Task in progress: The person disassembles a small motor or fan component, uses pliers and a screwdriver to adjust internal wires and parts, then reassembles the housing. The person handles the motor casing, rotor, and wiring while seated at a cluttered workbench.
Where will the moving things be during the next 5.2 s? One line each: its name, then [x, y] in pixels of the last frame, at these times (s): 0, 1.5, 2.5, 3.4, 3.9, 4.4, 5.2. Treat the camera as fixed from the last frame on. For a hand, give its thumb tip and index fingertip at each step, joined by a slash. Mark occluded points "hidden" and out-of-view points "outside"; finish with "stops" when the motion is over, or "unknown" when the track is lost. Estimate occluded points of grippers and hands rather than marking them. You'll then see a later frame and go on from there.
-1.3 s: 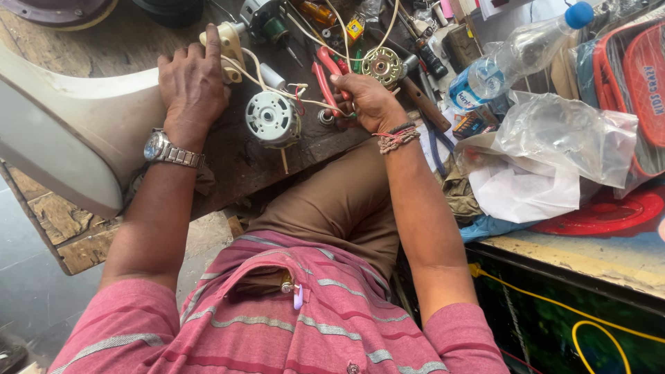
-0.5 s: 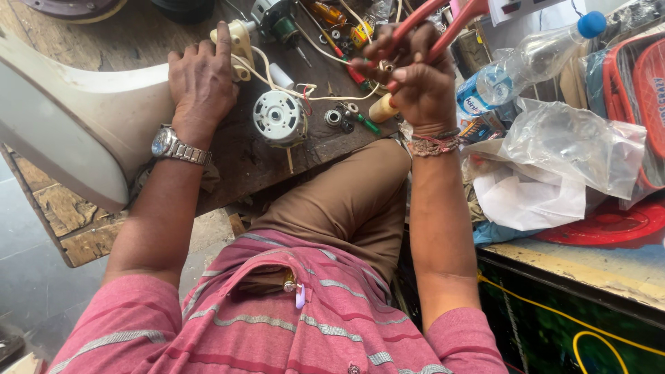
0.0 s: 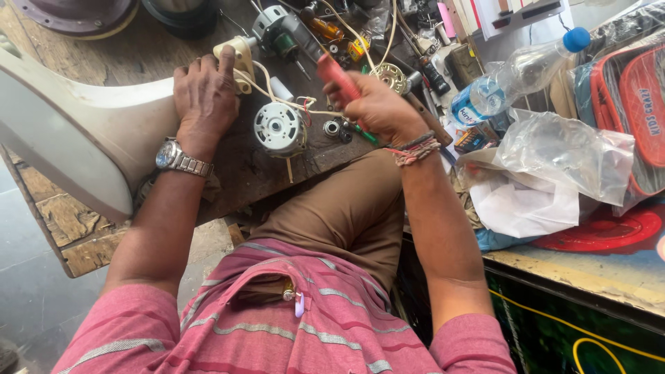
red-handled pliers: [327, 64] [303, 91] [305, 90] [334, 31] [317, 58] stops
round silver-white motor end cover: [279, 126] [279, 126] [279, 126] [279, 126] [279, 126] [276, 122] [275, 109]
left hand: [228, 81]/[226, 47] [235, 91]/[227, 68] [236, 88]/[228, 69] [232, 94]/[226, 70] [280, 130]/[252, 88] [295, 139]/[254, 87] [288, 118]/[250, 75]
right hand: [341, 113]/[326, 92] [330, 115]/[330, 113] [315, 108]/[331, 95] [353, 25]/[364, 9] [333, 148]/[331, 144] [322, 152]/[318, 147] [281, 125]/[292, 132]

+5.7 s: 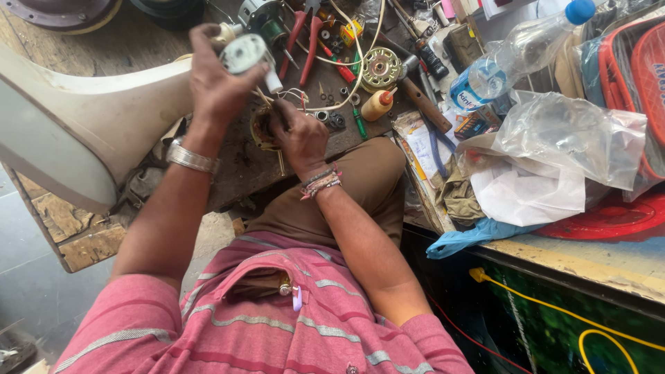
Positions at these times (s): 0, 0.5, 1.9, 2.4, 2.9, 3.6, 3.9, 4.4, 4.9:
round silver-white motor end cover: [244, 54] [261, 29] [427, 77] stops
motor stator with copper windings: [267, 127] [274, 125] [277, 126] [279, 123] stops
left hand: [264, 67]/[216, 27] [268, 56]/[238, 9] [267, 110]/[263, 100] [270, 106]/[264, 99] [258, 112]/[254, 95] [281, 141]/[263, 103] [279, 175]/[243, 127] [236, 158]/[225, 139] [241, 139]/[234, 129]
right hand: [272, 111]/[275, 100] [328, 122]/[334, 112] [312, 144]/[313, 134] [296, 157]/[282, 131] [297, 154]/[282, 130] [298, 157]/[284, 131] [323, 152]/[337, 129] [377, 176]/[394, 166] [377, 173]/[386, 165]

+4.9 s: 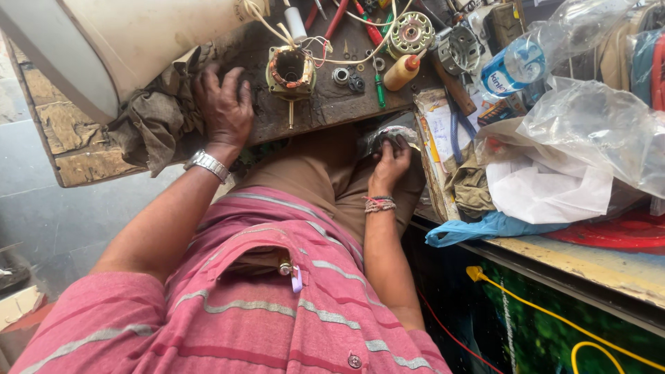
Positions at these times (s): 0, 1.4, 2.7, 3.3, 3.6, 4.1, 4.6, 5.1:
left hand: [247, 84]/[240, 71] [273, 78]/[247, 39] [270, 80]/[250, 47] [258, 67]/[240, 40] [262, 70]/[247, 41] [259, 64]/[245, 33] [265, 65]/[250, 36] [266, 63]/[249, 34]
right hand: [387, 142]/[397, 135] [331, 109]/[337, 108] [330, 102]/[335, 101] [353, 112]/[357, 115] [358, 112]/[361, 110] [349, 109]/[351, 103] [353, 104]/[356, 97] [353, 105]/[361, 98]

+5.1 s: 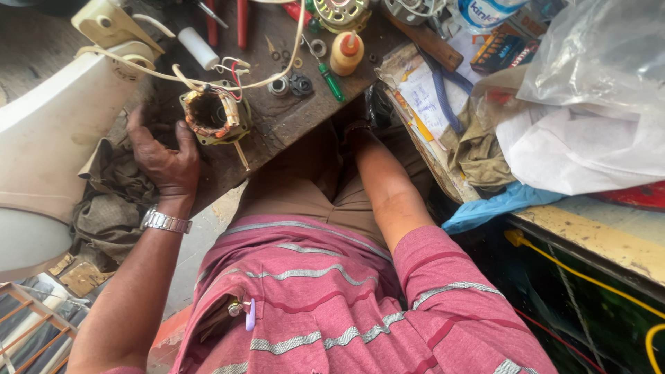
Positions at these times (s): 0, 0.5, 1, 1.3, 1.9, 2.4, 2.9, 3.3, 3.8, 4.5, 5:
motor stator with copper windings: [213, 112] [213, 112] [213, 112] [213, 112] [213, 112] [213, 112] [230, 140] [229, 142] [234, 139] [237, 133] [236, 133]
thin white cable tie: hidden hidden [343, 129] [311, 170] [260, 215] [282, 171] [266, 171] [236, 172] [233, 166] [241, 161] [239, 162]
left hand: [181, 122]/[142, 104] [179, 124]/[140, 106] [159, 125]/[132, 111] [290, 192]/[283, 177] [260, 217]/[263, 207] [218, 185]/[187, 150] [248, 169]/[168, 125] [245, 178]/[172, 126] [180, 134]/[194, 125] [191, 129]/[200, 122] [190, 130]/[200, 121]
right hand: [326, 89]/[334, 75] [336, 91]/[340, 85] [344, 139]/[341, 142] [309, 190]/[315, 189] [269, 216]/[257, 198] [313, 187]/[314, 176] [291, 186]/[293, 180] [258, 181]/[260, 174] [258, 173]/[258, 165] [268, 170]/[268, 162] [268, 171]/[268, 163]

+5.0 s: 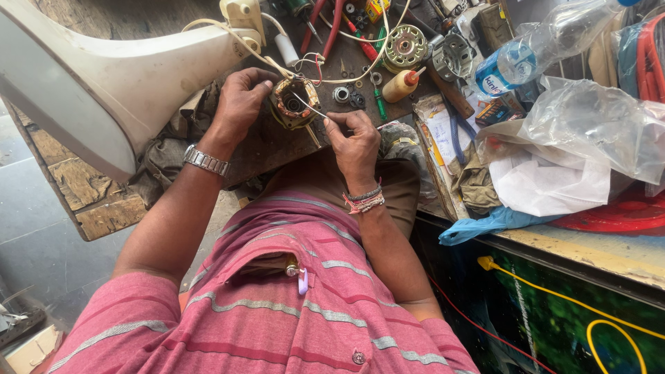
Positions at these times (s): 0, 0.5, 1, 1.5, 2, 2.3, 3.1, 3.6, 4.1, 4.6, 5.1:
thin white cable tie: [310, 107] [307, 105] [307, 107] [298, 101] [300, 101] [303, 103] [296, 107] [291, 101] [297, 102] [295, 101] hidden
left hand: [270, 83]/[277, 81] [271, 83]/[277, 81] [273, 83]/[279, 81] [274, 81]/[279, 83] [272, 81]/[280, 83] [273, 81]/[279, 83] [280, 78]/[285, 79] [270, 68]/[271, 74] [276, 83]/[278, 82] [263, 63]/[263, 69] [253, 64]/[257, 66]
right hand: [327, 120]/[330, 114] [321, 116]/[324, 110] [322, 120]/[327, 119] [306, 111]/[310, 107] [308, 108]/[311, 102] [310, 110]/[314, 104] [302, 114]/[305, 105] [297, 106]/[299, 98] [306, 109]/[309, 102] [299, 109]/[301, 102] [292, 104]/[299, 97]

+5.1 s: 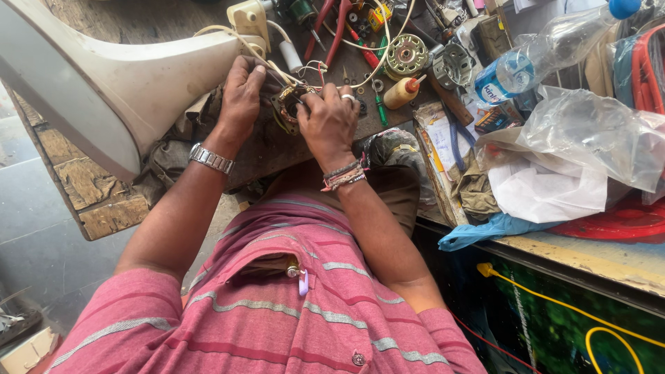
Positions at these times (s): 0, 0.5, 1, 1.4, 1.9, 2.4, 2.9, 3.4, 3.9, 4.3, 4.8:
left hand: [261, 66]/[265, 69] [282, 90]/[285, 82] [278, 93]/[288, 86] [277, 94]/[288, 88] [281, 93]/[290, 89] [281, 97]/[297, 90] [287, 98]/[292, 88] [290, 101]/[297, 90] [287, 90]/[288, 82] stops
right hand: [298, 106]/[305, 99] [293, 100]/[297, 95] [294, 99]/[298, 93] [294, 99]/[299, 93] [294, 99]/[299, 93] [292, 99]/[299, 95] [297, 102]/[303, 97] [299, 102]/[302, 98] [297, 100]/[300, 95] [292, 96]/[297, 90] [297, 91]/[304, 98]

